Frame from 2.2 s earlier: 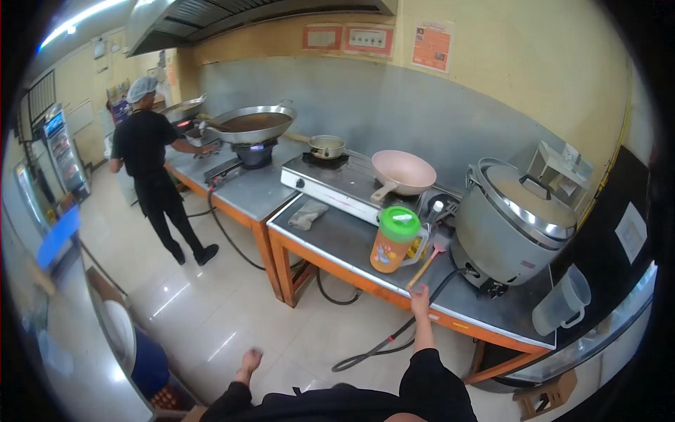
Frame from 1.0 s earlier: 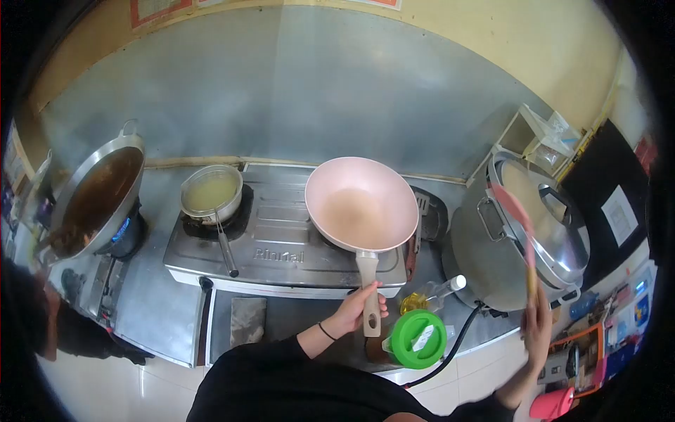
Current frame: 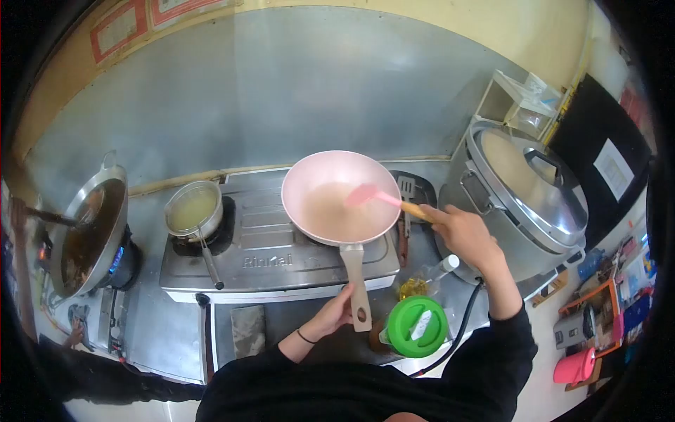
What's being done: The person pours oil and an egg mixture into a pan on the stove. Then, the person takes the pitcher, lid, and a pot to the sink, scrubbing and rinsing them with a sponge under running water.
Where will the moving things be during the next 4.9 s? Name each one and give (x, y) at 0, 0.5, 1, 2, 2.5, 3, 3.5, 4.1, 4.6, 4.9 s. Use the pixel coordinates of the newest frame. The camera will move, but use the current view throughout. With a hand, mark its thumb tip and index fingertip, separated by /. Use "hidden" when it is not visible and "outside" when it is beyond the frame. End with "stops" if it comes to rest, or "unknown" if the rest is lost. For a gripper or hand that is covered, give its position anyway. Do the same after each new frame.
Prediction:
pink spatula with wooden handle: (399, 204) (459, 323) (446, 301) stops
clear oil bottle: (424, 283) (424, 283) (425, 277) (418, 278) (418, 273) (420, 274) (432, 271) (434, 240) (423, 227) (419, 219)
white bottle cap: (450, 263) (450, 263) (450, 262) (451, 254) (451, 250) (450, 253) (453, 237) (302, 293) (288, 336) (285, 336)
left hand: (352, 286)/(365, 292) (440, 283)/(453, 260) (449, 269)/(462, 266) (456, 275)/(453, 265) (471, 258)/(442, 242) (459, 261)/(460, 240) (463, 246)/(450, 234) (301, 285)/(304, 286) (286, 333)/(291, 333) (282, 331)/(287, 331)
right hand: (442, 230)/(432, 211) (462, 343)/(466, 334) (430, 309)/(448, 283) (418, 297)/(431, 270) (414, 285)/(433, 269) (417, 286)/(433, 268) (427, 279)/(445, 261) (440, 255)/(443, 225) (426, 244)/(425, 211) (422, 237)/(420, 205)

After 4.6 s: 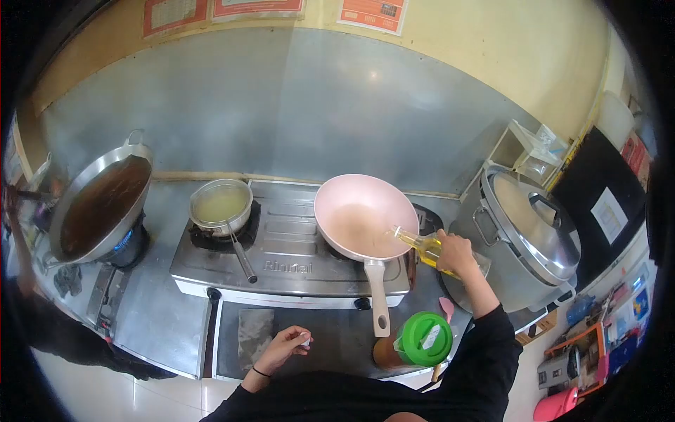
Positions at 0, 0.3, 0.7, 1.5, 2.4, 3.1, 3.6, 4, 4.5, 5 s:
clear oil bottle: (437, 252) (434, 245) (431, 244) (433, 260) (472, 296) outside outside (554, 368) (553, 331) (524, 255)
white bottle cap: (305, 339) (302, 338) (302, 339) (307, 337) (483, 272) outside (570, 418) (569, 351) (583, 308) (526, 242)
left hand: (306, 334)/(309, 335) (303, 332)/(306, 333) (304, 334)/(307, 334) (309, 335)/(311, 333) (485, 286)/(497, 256) outside/(554, 414) (562, 415)/(569, 413) (579, 340)/(583, 322) (576, 315)/(578, 313) (574, 314)/(568, 309)
right hand: (441, 266)/(443, 237) (438, 259)/(440, 231) (437, 257)/(437, 230) (426, 267)/(442, 244) (463, 311)/(495, 287) outside outside (550, 378)/(555, 358) (555, 341)/(548, 323) (520, 262)/(528, 255)

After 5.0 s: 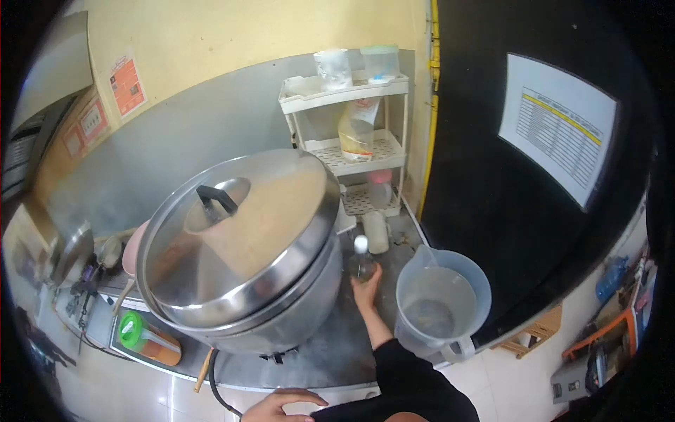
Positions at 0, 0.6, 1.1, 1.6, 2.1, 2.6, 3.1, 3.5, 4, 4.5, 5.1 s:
pink frying pan: (132, 251) (132, 251) (132, 251) (132, 251) (132, 251) (132, 251) (132, 251) (135, 252) (136, 249) (139, 247) (148, 249)
clear oil bottle: (364, 265) (348, 220) (348, 220) hidden hidden hidden hidden hidden hidden hidden hidden
white bottle cap: (361, 244) (343, 190) (343, 190) hidden hidden hidden hidden hidden hidden hidden hidden
small translucent plastic container: (376, 231) (372, 221) (365, 207) (357, 194) hidden hidden hidden hidden hidden hidden hidden
left hand: outside/(323, 404) (300, 380)/(299, 370) unknown
right hand: (352, 277)/(377, 263) (363, 235)/(385, 224) unknown

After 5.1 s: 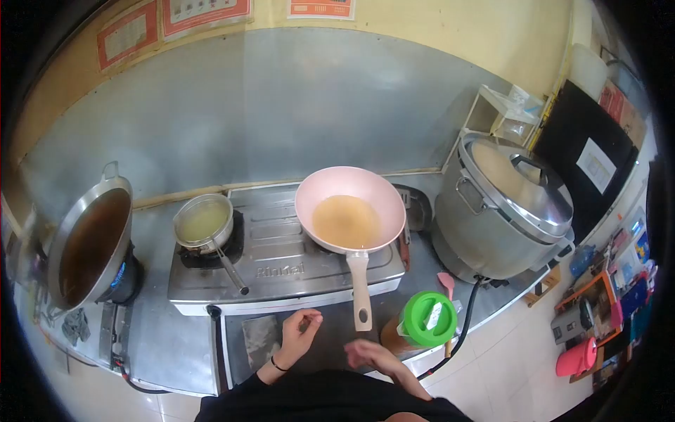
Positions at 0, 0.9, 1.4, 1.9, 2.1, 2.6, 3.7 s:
plastic pitcher with cartoon print: (399, 334) (413, 348) (407, 347) (406, 346) (405, 344) (412, 335) (416, 334)
green pitcher lid: (429, 320) (432, 320) (434, 322) (431, 322) (432, 322) (448, 304) (419, 276)
left hand: (321, 319)/(319, 313) (436, 331)/(425, 324) (441, 326)/(425, 321) (445, 319)/(430, 315) (447, 318)/(432, 314) (460, 292)/(442, 291) (414, 269)/(421, 272)
right hand: (359, 347)/(347, 349) (456, 309)/(455, 319) (462, 308)/(458, 320) (462, 309)/(457, 321) (463, 310)/(457, 321) (463, 312)/(454, 321) (440, 353)/(443, 346)

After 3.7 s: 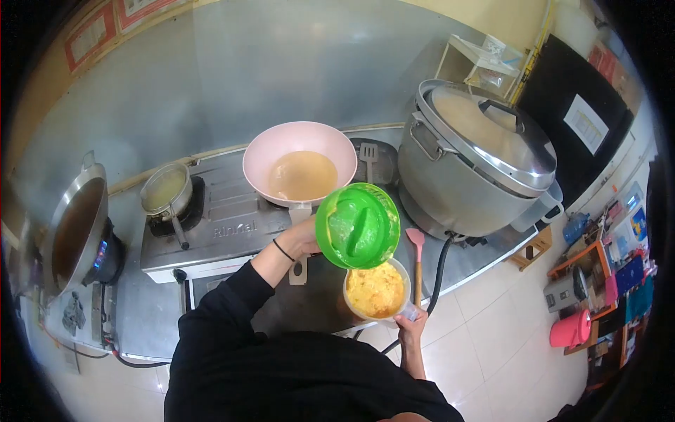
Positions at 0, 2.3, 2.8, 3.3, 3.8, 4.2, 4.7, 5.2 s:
plastic pitcher with cartoon print: (373, 293) (371, 175) (356, 146) (324, 89) outside (310, 114) (316, 113) (344, 92)
green pitcher lid: (358, 226) (238, 259) (234, 259) (235, 262) (238, 265) (236, 267) (234, 272) (241, 268)
left hand: (346, 217)/(356, 221) (224, 260)/(237, 252) (220, 260)/(233, 253) (221, 264)/(233, 256) (224, 265)/(238, 256) (222, 268)/(235, 260) (222, 273)/(234, 265) (230, 267)/(244, 259)
right hand: (394, 316)/(398, 308) (330, 153)/(354, 140) (306, 160)/(320, 142) (320, 145)/(319, 133) (320, 64)/(317, 56) (319, 154)/(321, 146) (305, 114)/(316, 106) (387, 63)/(390, 80)

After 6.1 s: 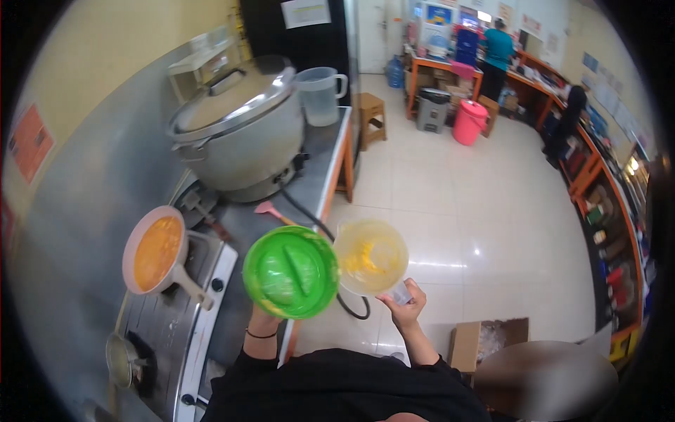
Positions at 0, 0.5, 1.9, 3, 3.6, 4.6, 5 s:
plastic pitcher with cartoon print: (369, 257) (511, 276) (622, 264) hidden hidden hidden hidden
green pitcher lid: (291, 271) (519, 250) (629, 267) hidden hidden hidden hidden
left hand: (280, 279)/(286, 261) (522, 248)/(518, 241) (618, 220)/(617, 222) unknown
right hand: (377, 297)/(395, 293) (506, 283)/(510, 290) (625, 272)/(625, 275) unknown

